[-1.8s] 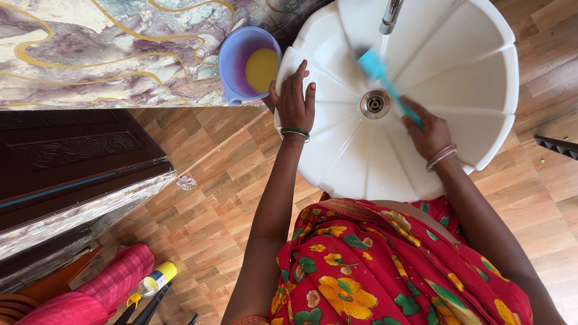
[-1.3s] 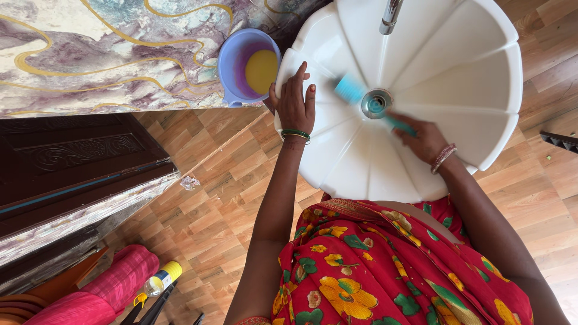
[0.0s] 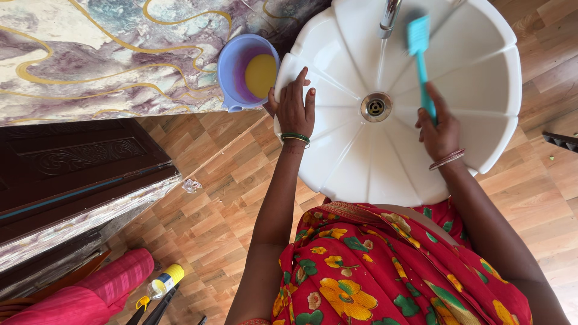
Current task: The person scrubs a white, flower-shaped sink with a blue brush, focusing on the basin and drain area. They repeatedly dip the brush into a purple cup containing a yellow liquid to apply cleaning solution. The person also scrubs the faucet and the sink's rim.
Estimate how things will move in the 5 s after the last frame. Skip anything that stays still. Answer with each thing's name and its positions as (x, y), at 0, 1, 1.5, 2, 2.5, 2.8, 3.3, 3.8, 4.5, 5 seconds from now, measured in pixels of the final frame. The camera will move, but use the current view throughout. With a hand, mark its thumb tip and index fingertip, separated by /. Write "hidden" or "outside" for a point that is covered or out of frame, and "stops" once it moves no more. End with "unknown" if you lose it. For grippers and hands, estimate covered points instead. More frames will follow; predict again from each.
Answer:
turquoise scrub brush: (422, 69) (360, 120) (371, 103) (451, 101) (428, 139) (409, 143) (458, 131) (394, 145) (373, 121) (382, 102)
left hand: (312, 88)/(304, 68) (311, 84)/(304, 64) (312, 82)/(307, 65) (313, 77)/(310, 66) (312, 77)/(314, 67) (311, 77)/(314, 68) (312, 78)/(316, 70) (371, 159)/(377, 147) (382, 146)/(385, 144) (364, 130)/(363, 101)
right hand: (419, 113)/(425, 87) (386, 140)/(377, 118) (390, 125)/(387, 103) (449, 137)/(458, 112) (447, 161)/(450, 139) (414, 166)/(415, 146) (457, 166)/(465, 141) (407, 172)/(413, 148) (368, 161)/(387, 132) (387, 172)/(388, 158)

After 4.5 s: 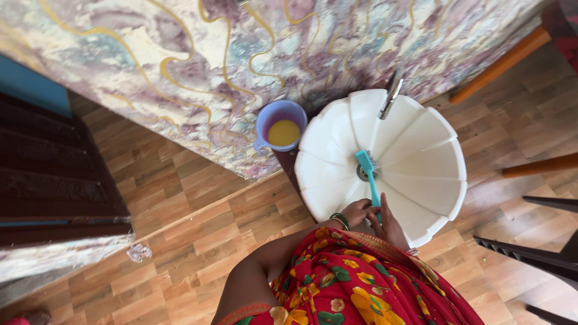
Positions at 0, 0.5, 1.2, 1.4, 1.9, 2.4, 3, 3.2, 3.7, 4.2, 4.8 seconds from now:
turquoise scrub brush: (373, 185) (381, 171) (402, 148) (421, 183) (411, 144) (406, 138) (399, 130) (409, 142) (406, 140) (422, 167) (418, 156)
left hand: (379, 207)/(379, 208) (366, 191)/(365, 169) (386, 167)/(391, 151) (399, 190)/(412, 177) (395, 165)/(403, 147) (391, 159)/(397, 140) (387, 152)/(392, 134) (394, 166)/(401, 147) (391, 162)/(397, 142) (398, 182)/(412, 166) (397, 172)/(409, 155)
right hand: (371, 215)/(386, 194) (390, 223)/(390, 211) (467, 173)/(476, 158) (475, 173)/(476, 163) (479, 175)/(477, 166) stops

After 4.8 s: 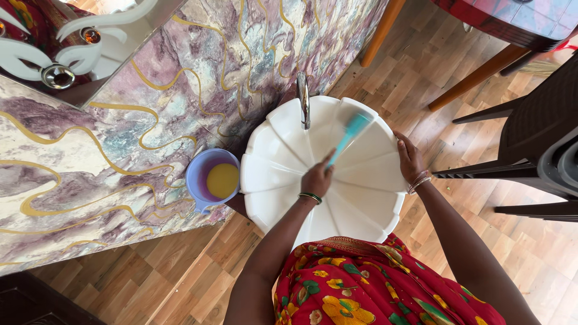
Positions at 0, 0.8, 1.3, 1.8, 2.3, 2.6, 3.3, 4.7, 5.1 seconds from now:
turquoise scrub brush: (343, 144) (360, 157) (358, 157) (358, 160) (360, 160) (328, 135) (336, 142) (326, 140) (357, 163)
left hand: (333, 167)/(335, 148) (343, 177)/(349, 158) (342, 177)/(347, 158) (343, 179)/(348, 161) (345, 181)/(350, 162) (325, 162)/(322, 144) (332, 166)/(329, 146) (324, 165)/(321, 147) (343, 185)/(348, 166)

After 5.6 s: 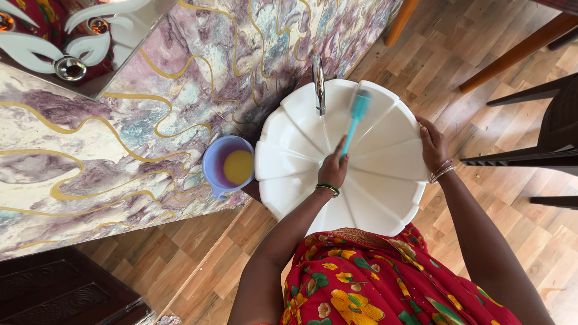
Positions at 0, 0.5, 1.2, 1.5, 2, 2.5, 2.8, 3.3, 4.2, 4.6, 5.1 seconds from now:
turquoise scrub brush: (352, 128) (343, 124) (367, 155) (326, 137) (345, 163) (349, 164) (306, 145) (313, 142) (349, 159) (357, 164) (352, 158)
left hand: (349, 155)/(346, 135) (342, 151)/(338, 132) (352, 170)/(357, 150) (324, 161)/(318, 143) (334, 182)/(334, 167) (337, 182)/(339, 164) (310, 167)/(304, 152) (313, 166)/(307, 150) (338, 179)/(337, 161) (346, 181)/(347, 162) (343, 178)/(343, 160)

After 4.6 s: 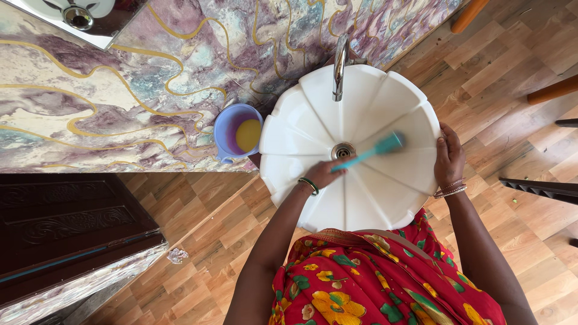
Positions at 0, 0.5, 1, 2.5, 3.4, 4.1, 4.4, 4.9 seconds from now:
turquoise scrub brush: (363, 156) (360, 149) (355, 142) (325, 124) (371, 164) (343, 131) (366, 156) (353, 139)
left hand: (347, 169)/(354, 151) (346, 166)/(351, 148) (344, 159)/(345, 142) (325, 145)/(321, 129) (350, 177)/(356, 161) (336, 152)/(335, 136) (349, 169)/(352, 160) (343, 158)/(344, 149)

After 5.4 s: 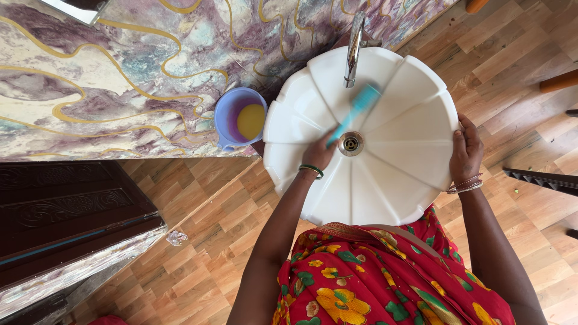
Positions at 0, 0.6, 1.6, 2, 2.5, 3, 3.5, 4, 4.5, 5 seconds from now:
turquoise scrub brush: (350, 118) (357, 127) (369, 144) (348, 169) (373, 160) (353, 171) (346, 185) (375, 111) (346, 134) (345, 135)
left hand: (342, 141)/(341, 125) (342, 143)/(343, 126) (355, 163)/(354, 166) (361, 186)/(351, 199) (353, 171)/(349, 173) (311, 143)/(314, 136) (296, 113)/(285, 92) (302, 108)/(289, 92) (300, 104)/(286, 90) (303, 101)/(289, 87)
right hand: (459, 133)/(458, 117) (459, 131)/(458, 115) (364, 178)/(363, 162) (353, 176)/(351, 174) (376, 166)/(375, 158) (355, 183)/(356, 162) (348, 203)/(345, 178) (374, 128)/(373, 109) (354, 148)/(349, 129) (356, 150)/(348, 131)

